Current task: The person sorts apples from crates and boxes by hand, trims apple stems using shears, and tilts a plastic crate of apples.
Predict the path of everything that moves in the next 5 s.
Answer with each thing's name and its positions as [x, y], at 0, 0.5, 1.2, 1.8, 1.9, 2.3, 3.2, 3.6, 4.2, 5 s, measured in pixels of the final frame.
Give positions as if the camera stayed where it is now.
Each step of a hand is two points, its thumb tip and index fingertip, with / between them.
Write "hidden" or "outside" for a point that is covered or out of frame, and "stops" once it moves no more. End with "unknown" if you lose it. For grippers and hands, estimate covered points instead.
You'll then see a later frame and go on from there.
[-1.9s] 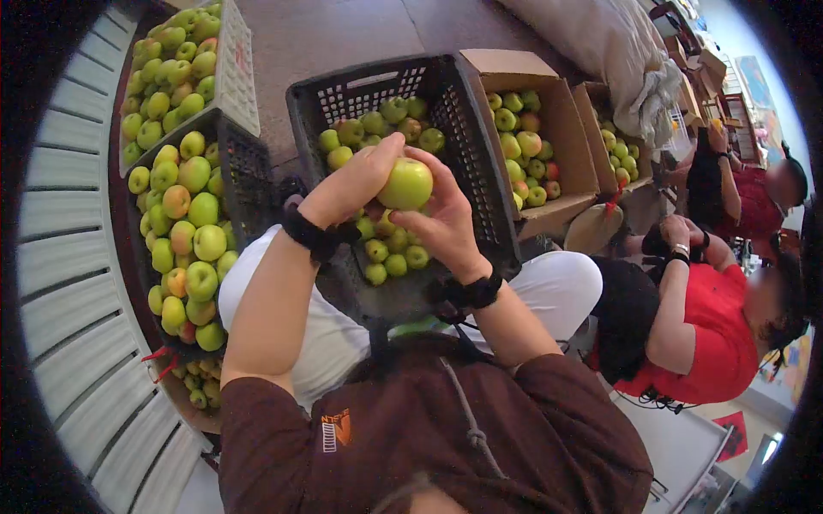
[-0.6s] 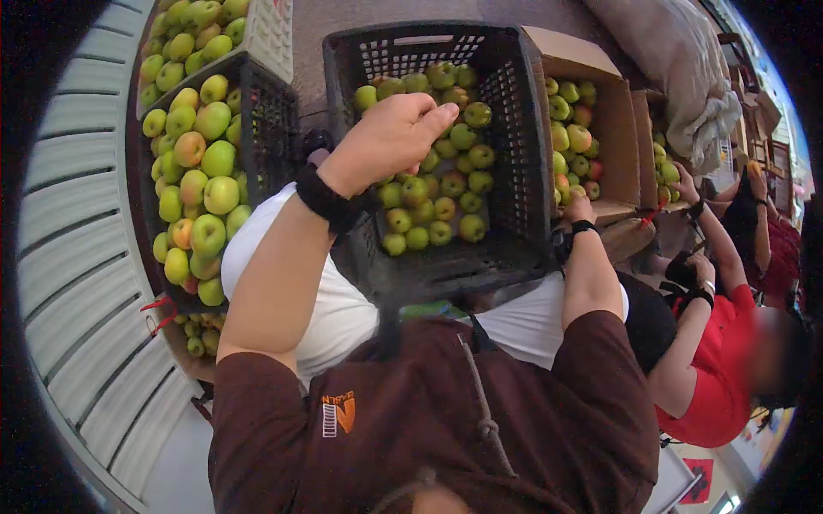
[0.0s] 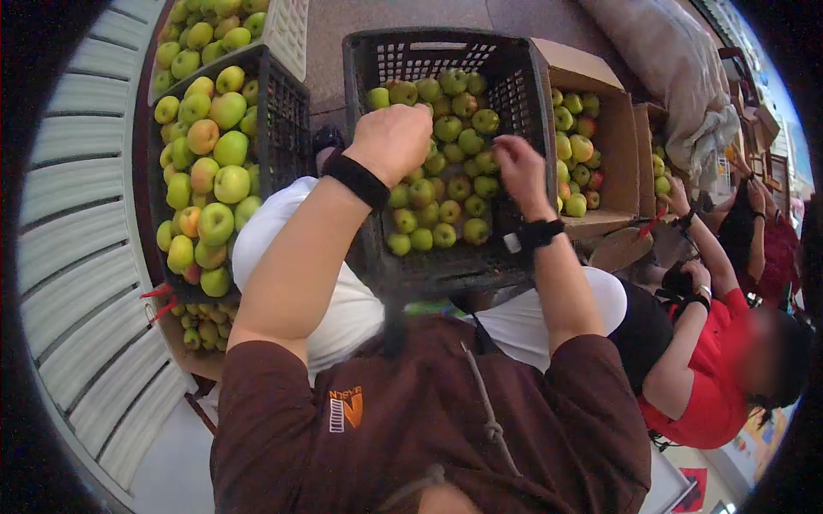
black plastic crate of small apples: [447, 164] [441, 165] [457, 159] [467, 148] stops
left hand: [428, 130]/[412, 126] [427, 143]/[414, 139] [512, 103]/[503, 102] [421, 199]/[422, 182] [432, 205]/[426, 183] [457, 197]/[448, 169] [438, 164]/[438, 140] [469, 236]/[476, 226] [427, 163]/[432, 137] [450, 237]/[429, 211]
right hand: [498, 151]/[499, 140] [526, 154]/[542, 160] [536, 156]/[538, 162] stops

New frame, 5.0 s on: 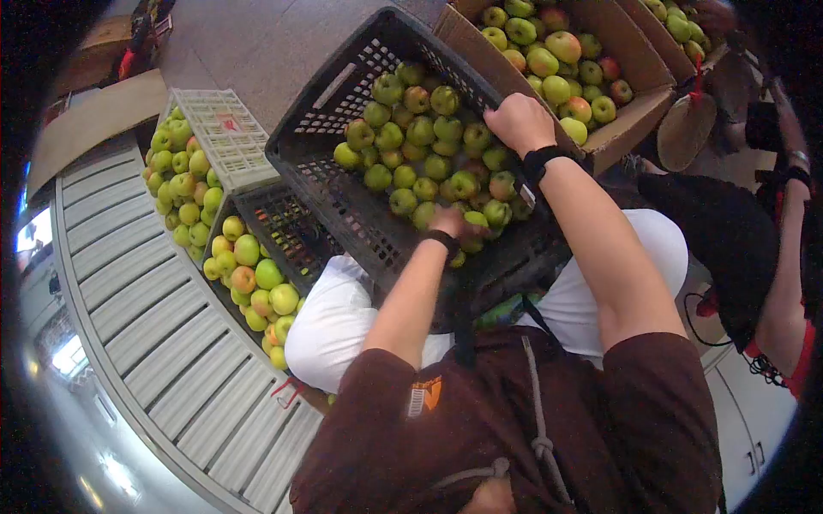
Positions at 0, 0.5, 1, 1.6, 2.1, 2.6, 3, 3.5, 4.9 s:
left hand: [483, 234]/[456, 216] [461, 208]/[454, 213] [381, 141]/[366, 126] [375, 133]/[351, 146] [538, 225]/[515, 212] [517, 212]/[509, 208] [478, 186]/[468, 172] [455, 128]/[443, 90] [462, 191]/[478, 168]

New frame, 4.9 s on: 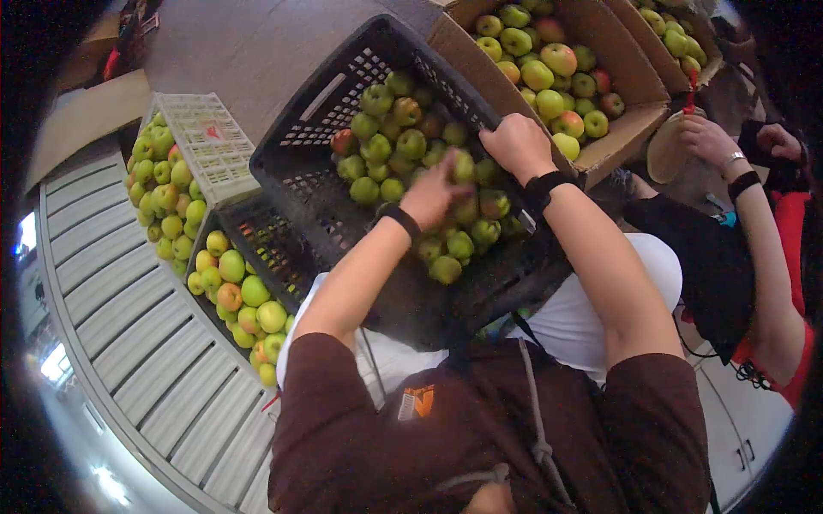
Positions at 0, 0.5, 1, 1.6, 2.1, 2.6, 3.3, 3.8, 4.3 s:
left hand: [453, 209]/[470, 186] [454, 242]/[477, 227] [402, 122]/[390, 93] [410, 124]/[395, 98] [450, 172]/[454, 154] [488, 258]/[493, 250] [403, 138]/[384, 115] [420, 156]/[404, 129] [417, 159]/[399, 135]

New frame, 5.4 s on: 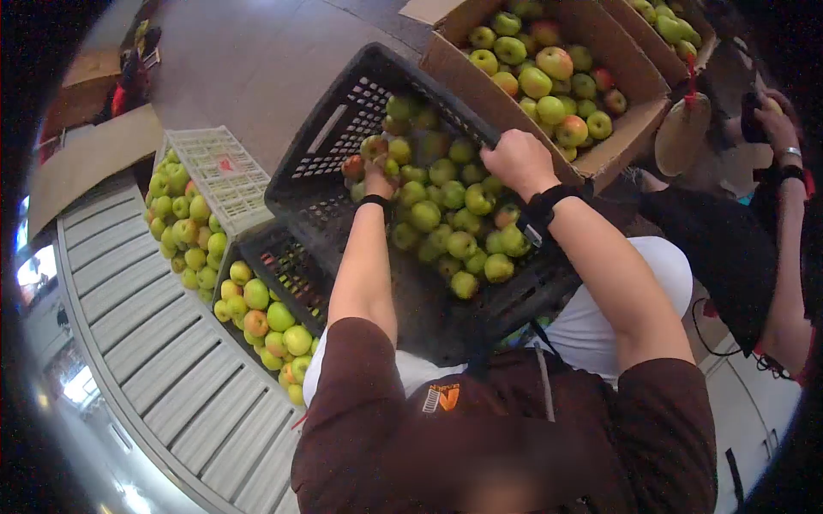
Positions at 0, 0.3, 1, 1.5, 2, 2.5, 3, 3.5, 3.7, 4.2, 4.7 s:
black plastic crate of small apples: [423, 202] [423, 200] [419, 197] [419, 189] [417, 195] [410, 191] [417, 201] [424, 207] [424, 207] [419, 209] [416, 202]
left hand: [394, 173]/[385, 153] [415, 178]/[406, 152] [407, 127]/[391, 117] [404, 110]/[400, 111] [410, 133]/[384, 131] [400, 167]/[380, 138] [409, 156]/[390, 143] [432, 266]/[460, 232] [444, 263]/[456, 222] [449, 281]/[440, 269] [373, 171]/[358, 176]

